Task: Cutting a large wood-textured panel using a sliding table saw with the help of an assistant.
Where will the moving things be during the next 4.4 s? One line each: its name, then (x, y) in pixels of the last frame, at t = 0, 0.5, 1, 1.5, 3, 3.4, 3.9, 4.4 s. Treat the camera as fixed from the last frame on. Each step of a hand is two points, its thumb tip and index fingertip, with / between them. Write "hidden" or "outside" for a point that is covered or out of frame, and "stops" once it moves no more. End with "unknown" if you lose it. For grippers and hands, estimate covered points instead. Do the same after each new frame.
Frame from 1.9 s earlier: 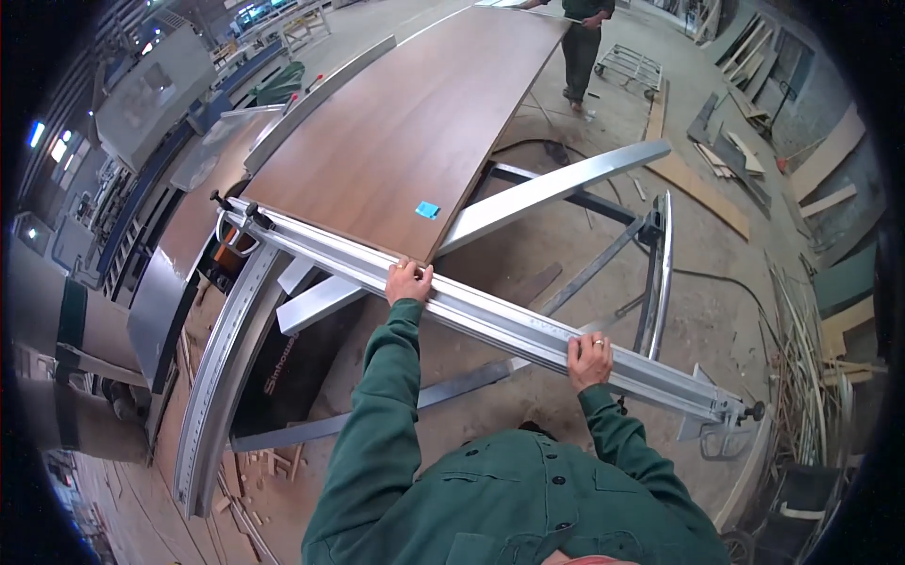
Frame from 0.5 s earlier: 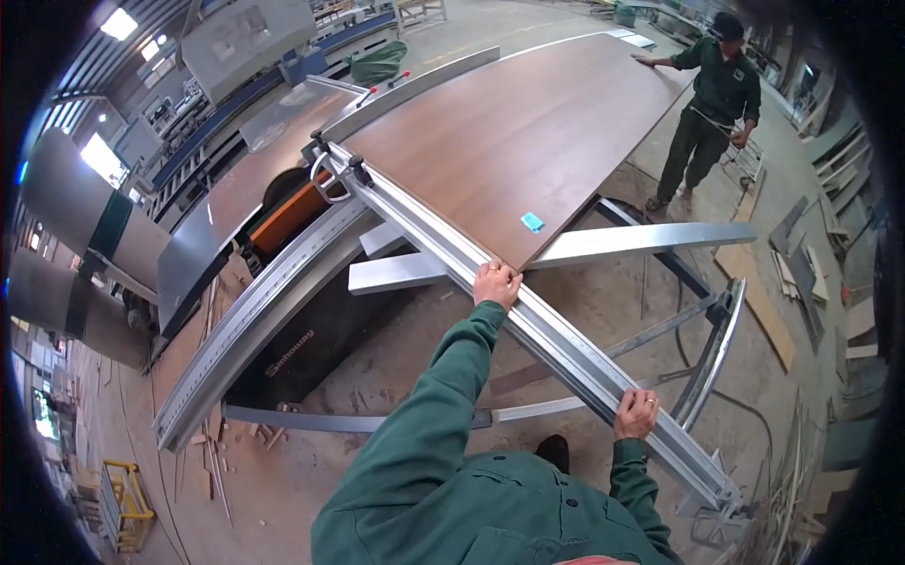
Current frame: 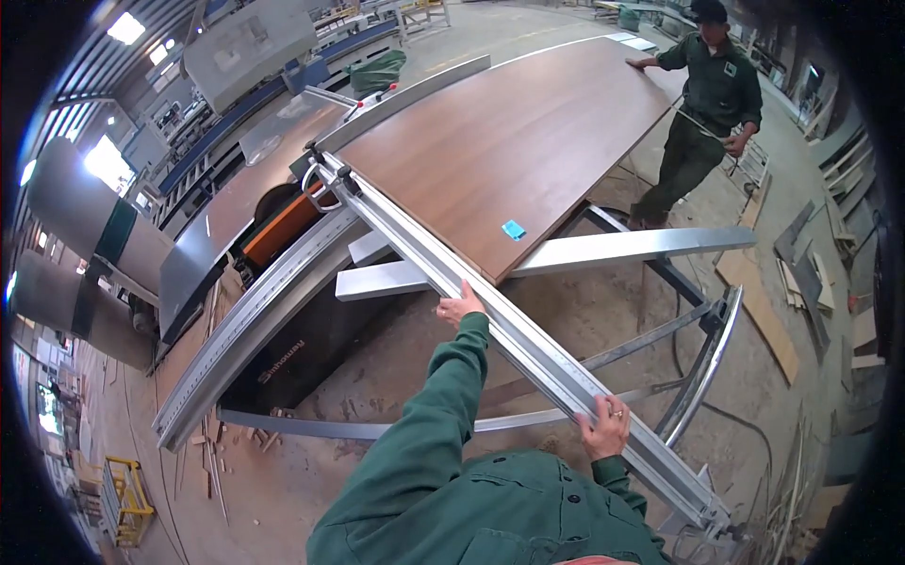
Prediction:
sliding saw carriage with aluminium crosscut fence: (515, 331) (534, 324) (535, 321) (531, 324) (533, 331) (535, 331) stops
left hand: (469, 281)/(447, 299) (477, 279)/(467, 295) stops
right hand: (587, 415)/(605, 400) (589, 420)/(616, 384) (594, 415)/(617, 378) (589, 423)/(613, 385) (590, 419)/(614, 381) stops

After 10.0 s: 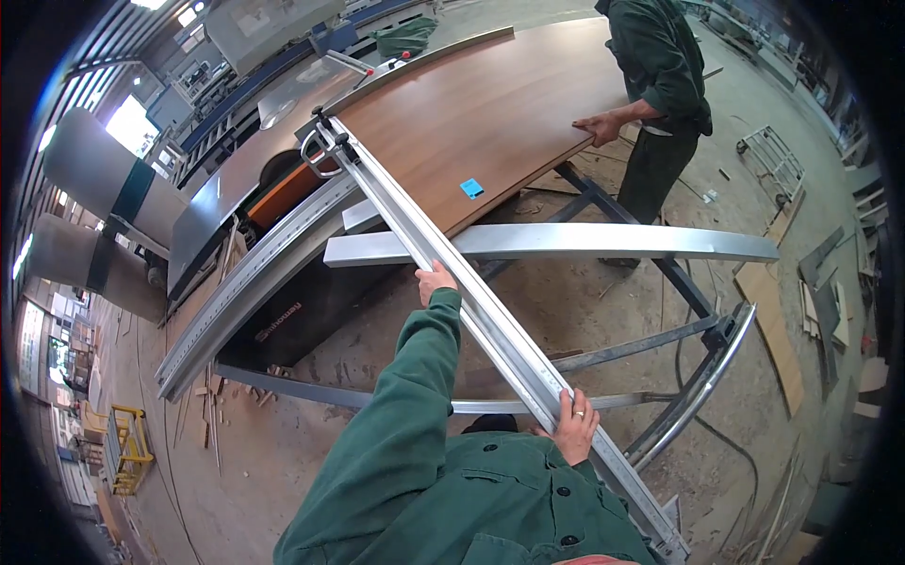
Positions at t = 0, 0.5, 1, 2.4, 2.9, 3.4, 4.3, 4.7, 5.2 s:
sliding saw carriage with aluminium crosscut fence: (485, 315) (482, 315) (485, 315) (425, 288) (392, 296) (380, 299) (381, 306) (393, 303) (381, 305)
large brown wood-textured panel: (484, 112) (484, 112) (484, 112) (484, 112) (484, 112) (362, 146) (364, 145) (380, 141) (365, 143)
left hand: (434, 261)/(426, 277) (433, 260)/(425, 276) (434, 260)/(426, 275) (403, 270)/(390, 273) (377, 287)/(364, 287) (366, 290)/(352, 290) (367, 292)/(352, 291) unknown
right hand: (536, 428)/(567, 392) (536, 428)/(566, 392) (537, 426)/(568, 392) (509, 420)/(539, 399) (490, 431)/(520, 424) (478, 437)/(506, 431) stops

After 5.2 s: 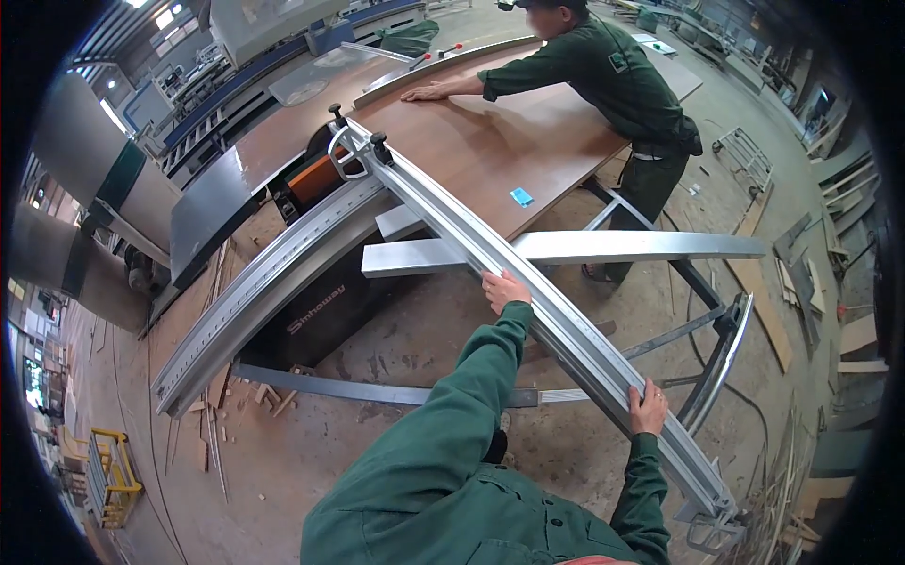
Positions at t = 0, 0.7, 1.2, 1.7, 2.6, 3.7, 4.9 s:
sliding saw carriage with aluminium crosscut fence: (526, 282) (533, 281) (478, 309) (461, 313) (416, 360) (377, 388) (334, 420)
large brown wood-textured panel: (520, 124) (522, 125) (490, 126) (484, 128) (453, 146) (431, 160) (391, 179)
left hand: (505, 270)/(482, 272) (509, 269)/(486, 271) (454, 298)/(431, 298) (507, 327)/(507, 293) (448, 379)/(450, 361) (404, 411)/(412, 396) (356, 446)/(365, 430)
right hand: (633, 390)/(648, 380) (639, 388)/(655, 378) (600, 436)/(621, 425) (596, 446)/(617, 435) (540, 488)/(562, 481) (499, 520)/(522, 515) (450, 551)/(474, 547)

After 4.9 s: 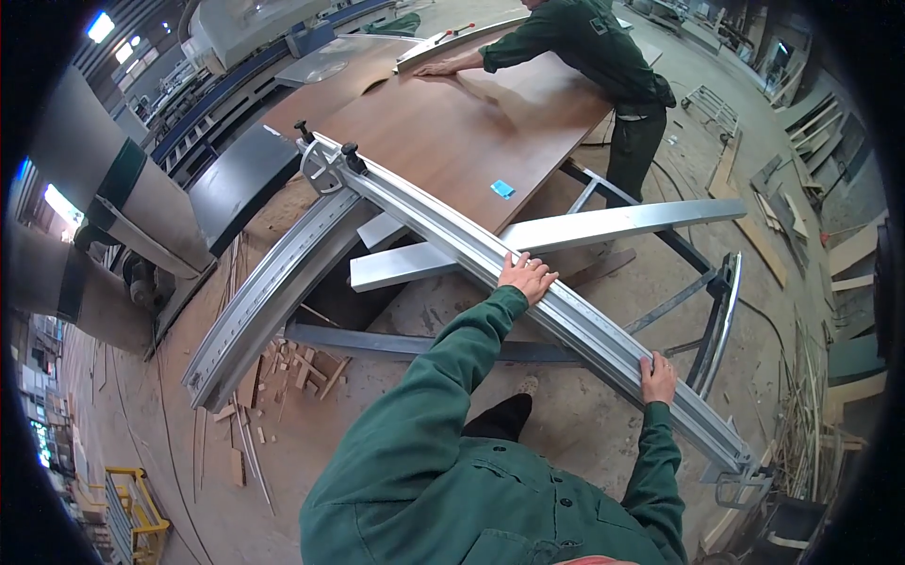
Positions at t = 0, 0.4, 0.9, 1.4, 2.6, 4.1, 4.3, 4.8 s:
sliding saw carriage with aluminium crosscut fence: (515, 274) (506, 286) (493, 297) (483, 309) (440, 357) (379, 423) (380, 425) (356, 451)
large brown wood-textured panel: (484, 114) (474, 122) (461, 129) (447, 136) (401, 170) (318, 237) (316, 237) (278, 276)
left hand: (552, 279)/(548, 272) (540, 291)/(541, 283) (529, 306)/(530, 296) (520, 320)/(520, 308) (477, 371)/(479, 358) (408, 443)/(415, 430) unknown
right hand: (644, 361)/(655, 354) (638, 373)/(649, 367) (628, 388)/(640, 381) (621, 402)/(633, 396) (587, 452)/(600, 446) (522, 523)/(537, 516) (511, 534)/(527, 526) (490, 550)/(505, 543)

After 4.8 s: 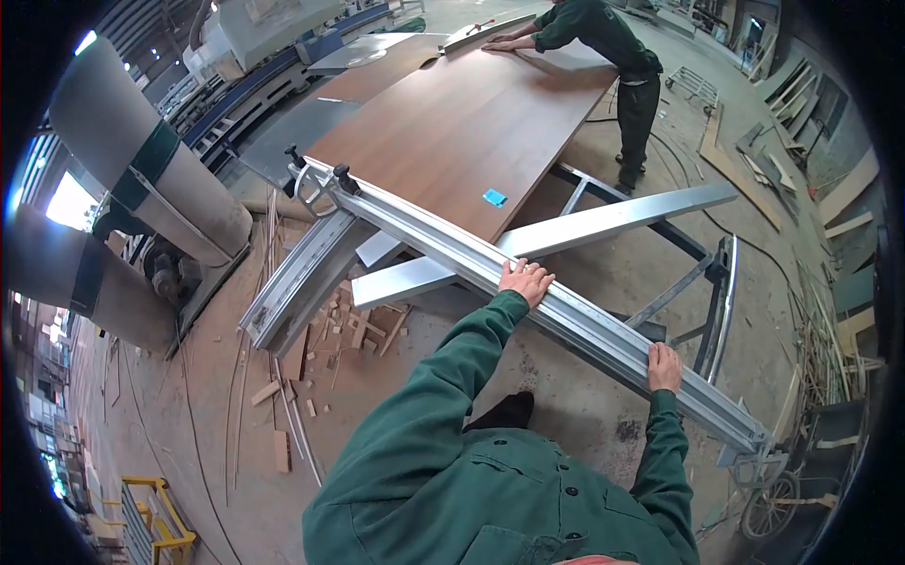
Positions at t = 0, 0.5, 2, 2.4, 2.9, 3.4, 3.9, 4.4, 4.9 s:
sliding saw carriage with aluminium crosscut fence: (515, 280) (501, 301) (447, 358) (429, 383) (411, 404) (399, 426) (385, 440) (374, 457) (361, 473)
large brown wood-textured panel: (470, 110) (455, 128) (398, 180) (375, 204) (351, 225) (331, 249) (314, 269) (297, 295) (276, 320)
left hand: (546, 283)/(547, 276) (535, 306)/(532, 298) (479, 367)/(478, 355) (459, 393)/(460, 380) (439, 417)/(442, 403) (425, 434)/(429, 423) (412, 451)/(413, 438) (398, 469)/(401, 456) (385, 486)/(386, 472)
right hand: (652, 349)/(658, 346) (640, 373)/(646, 371) (587, 434)/(595, 430) (568, 461)/(576, 457) (550, 486)/(559, 481) (533, 506)/(542, 502) (520, 521)/(530, 516) (503, 540)/(514, 534) (487, 555)/(498, 550)

